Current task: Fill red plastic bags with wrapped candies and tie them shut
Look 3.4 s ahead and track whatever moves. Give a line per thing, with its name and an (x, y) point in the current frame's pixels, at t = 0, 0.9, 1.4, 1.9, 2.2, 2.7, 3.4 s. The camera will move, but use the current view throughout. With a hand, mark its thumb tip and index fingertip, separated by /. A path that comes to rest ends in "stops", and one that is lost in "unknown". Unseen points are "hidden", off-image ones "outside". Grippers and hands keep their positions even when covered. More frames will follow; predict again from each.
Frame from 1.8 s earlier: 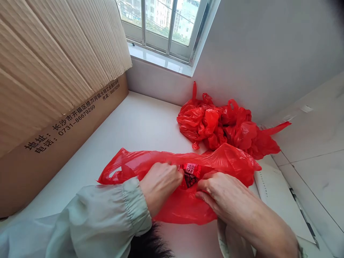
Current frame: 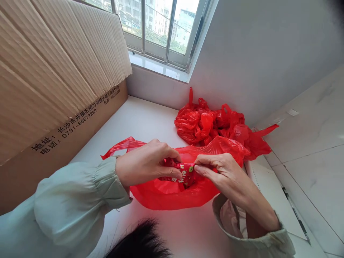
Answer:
red candy packet with white characters: (183, 173) (185, 169) (188, 164) (187, 166) (187, 167) (186, 169) (184, 187)
left hand: (185, 176)/(181, 175) (177, 163)/(172, 174) (183, 178)/(175, 171) (181, 183)/(167, 175) (185, 170)/(177, 170) (185, 168)/(172, 174) (151, 172)/(161, 176)
right hand: (197, 167)/(207, 180) (201, 162)/(208, 176) (200, 164)/(216, 177) (201, 163)/(218, 179) (199, 167)/(215, 181) (194, 174)/(195, 175) (198, 183)/(197, 194)

